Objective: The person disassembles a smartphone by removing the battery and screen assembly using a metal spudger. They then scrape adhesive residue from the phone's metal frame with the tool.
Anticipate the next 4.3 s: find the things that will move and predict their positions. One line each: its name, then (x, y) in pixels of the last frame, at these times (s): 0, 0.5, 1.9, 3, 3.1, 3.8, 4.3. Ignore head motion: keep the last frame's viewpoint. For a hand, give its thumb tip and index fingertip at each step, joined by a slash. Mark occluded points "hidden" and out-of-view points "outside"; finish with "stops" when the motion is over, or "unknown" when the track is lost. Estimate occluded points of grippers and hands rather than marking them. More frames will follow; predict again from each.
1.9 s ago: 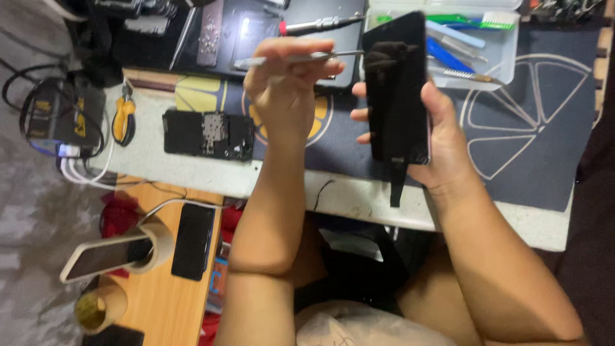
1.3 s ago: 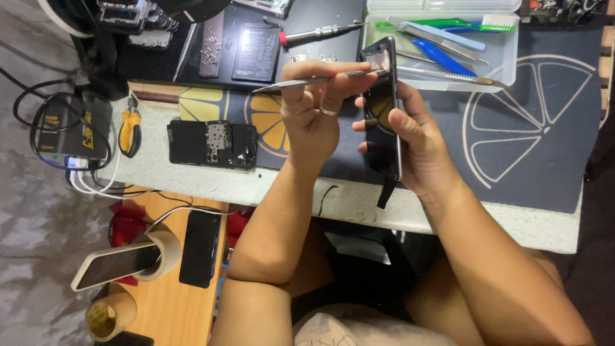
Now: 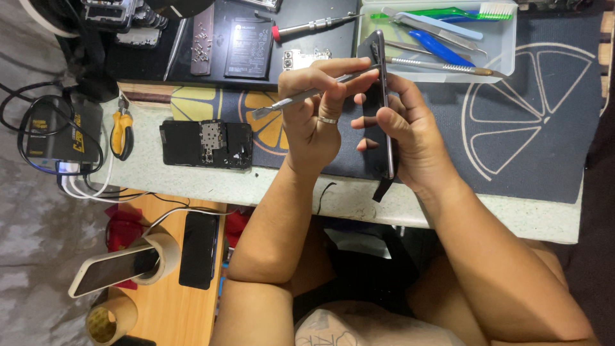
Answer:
metal spudger: (312, 92) (313, 99) (320, 108) (290, 86) hidden hidden hidden
phone metal frame: (384, 105) (377, 107) (379, 107) (418, 99) (464, 80) (421, 111) (402, 120)
phone screen assembly: (379, 104) (374, 107) (376, 107) (408, 98) (452, 78) hidden hidden
left hand: (336, 86)/(330, 77) (339, 91)/(332, 85) (350, 95)/(335, 89) (324, 74)/(313, 57) (349, 39)/(344, 13) (422, 58)/(416, 51) (397, 38)/(402, 10)
right hand: (385, 111)/(377, 76) (365, 119)/(380, 78) (370, 116)/(380, 81) (413, 105)/(424, 63) (466, 89)/(476, 45) (424, 135)/(421, 73) (404, 147)/(404, 84)

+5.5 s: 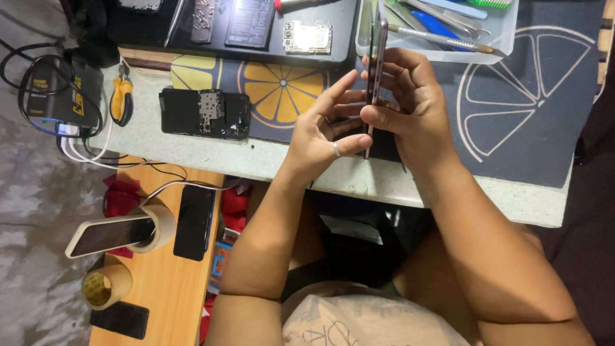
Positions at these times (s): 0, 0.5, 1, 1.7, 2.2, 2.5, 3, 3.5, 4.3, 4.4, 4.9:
phone metal frame: (376, 88) (390, 74) (401, 87) (408, 86) (419, 84) (425, 82) (417, 72) (413, 88) (403, 109) (403, 111) (394, 121)
phone screen assembly: (370, 82) (361, 76) (362, 95) (327, 101) (295, 100) (289, 98) (294, 76) (322, 74) stops
left hand: (370, 141)/(353, 72) (368, 141)/(344, 67) (371, 155)/(349, 84) (361, 156)/(334, 85) (345, 153)/(316, 85) (334, 150)/(314, 80) (300, 130)/(323, 79) (299, 110)/(328, 84) (316, 110)/(325, 88) (314, 107)/(326, 86) (309, 106)/(328, 84)
right hand: (363, 114)/(384, 55) (372, 114)/(398, 45) (386, 154)/(393, 46) (390, 153)/(409, 41) (401, 149)/(418, 35) (410, 142)/(426, 26) (450, 83)/(413, 57) (442, 77)/(411, 59) (416, 97)/(404, 78) (413, 100)/(400, 82) (394, 109)/(400, 77)

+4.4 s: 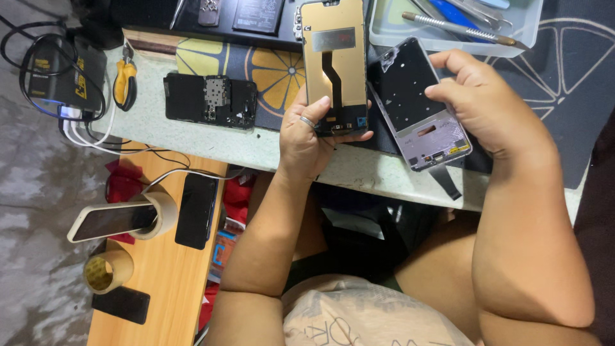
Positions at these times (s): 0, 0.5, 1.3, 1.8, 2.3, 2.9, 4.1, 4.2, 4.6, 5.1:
phone metal frame: (420, 104) (410, 114) (411, 152) stops
phone screen assembly: (334, 66) (333, 66) (353, 77) (374, 92) (385, 91) (346, 72) (375, 65) (374, 65) (386, 79) (390, 80)
left hand: (325, 98)/(339, 76) (320, 97)/(340, 74) (334, 108)/(349, 83) (345, 118)/(364, 93) (358, 124)/(371, 105) (332, 101)/(345, 75) (346, 112)/(352, 82) (344, 108)/(350, 87) (346, 105)/(357, 98) (351, 106)/(352, 109)
right hand: (430, 92)/(417, 72) (410, 102)/(418, 67) (381, 104)/(382, 103) (414, 66)/(409, 74) (423, 62)/(419, 71) (445, 56)/(442, 77) (403, 86)/(400, 100) (403, 86)/(400, 101) (394, 90)/(395, 97) (397, 91)/(397, 97)

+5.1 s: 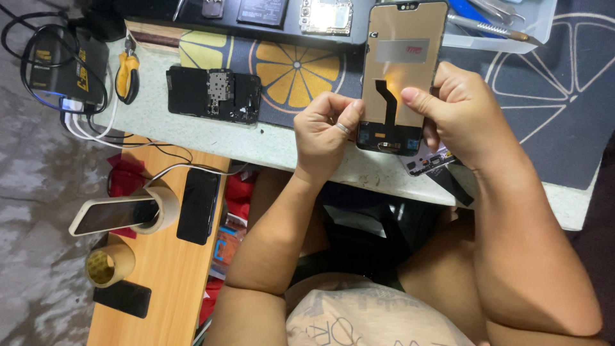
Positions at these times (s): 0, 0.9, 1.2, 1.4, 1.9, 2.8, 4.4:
phone screen assembly: (401, 79) (399, 70) (401, 70) (407, 61) (376, 80) (383, 106) (300, 68)
left hand: (359, 104)/(360, 107) (355, 104)/(356, 109) (324, 93)/(317, 80) (375, 118)/(357, 70) (366, 103)/(341, 79) (386, 83)/(370, 53) (270, 50)/(289, 41)
right hand: (408, 90)/(407, 96) (407, 84)/(405, 89) (408, 83)/(402, 88) (411, 76)/(404, 77) (367, 122)/(371, 99) (433, 67)/(407, 67) (359, 120)/(357, 108)

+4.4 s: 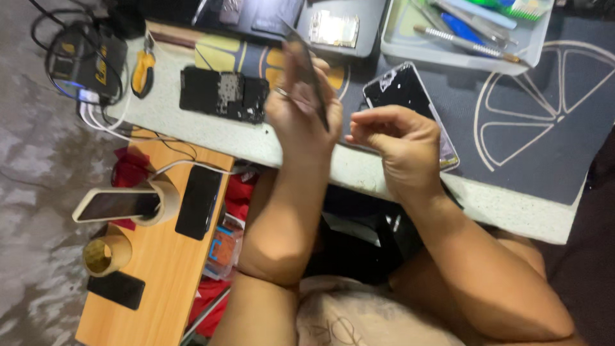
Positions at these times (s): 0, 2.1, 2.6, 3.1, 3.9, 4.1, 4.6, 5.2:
phone metal frame: (406, 101) (406, 101) (407, 124) (445, 93) (482, 112) (444, 121) (373, 132) (319, 94)
right hand: (358, 128)/(357, 116) (337, 155)/(329, 152) (410, 122)/(436, 109) (473, 88)/(469, 71) (505, 92)/(490, 84) (460, 100)/(453, 87) (380, 116)/(374, 103) (425, 82)/(400, 59)

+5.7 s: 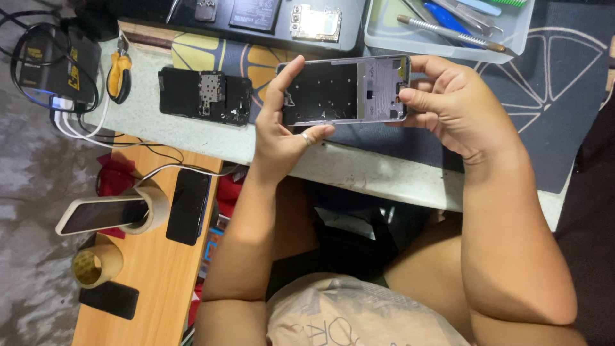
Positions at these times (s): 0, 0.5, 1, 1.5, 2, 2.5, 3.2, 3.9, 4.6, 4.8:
phone metal frame: (344, 91) (349, 91) (344, 101) (354, 95) (359, 117) stops
left hand: (336, 132)/(299, 63) (343, 131)/(284, 54) (338, 127)/(279, 45) (295, 133)/(295, 52) (315, 132)/(317, 67) (304, 121)/(288, 60) (281, 104)/(264, 73) (282, 106)/(284, 102) (376, 30)/(371, 18) (448, 17)/(458, 3)
right hand: (402, 90)/(391, 67) (412, 90)/(399, 70) (405, 95)/(392, 78) (412, 91)/(408, 63) (410, 116)/(425, 93) (366, 153)/(371, 107) (367, 149)/(375, 105) (370, 150)/(376, 105) (350, 144)/(375, 110) (349, 144)/(376, 109)

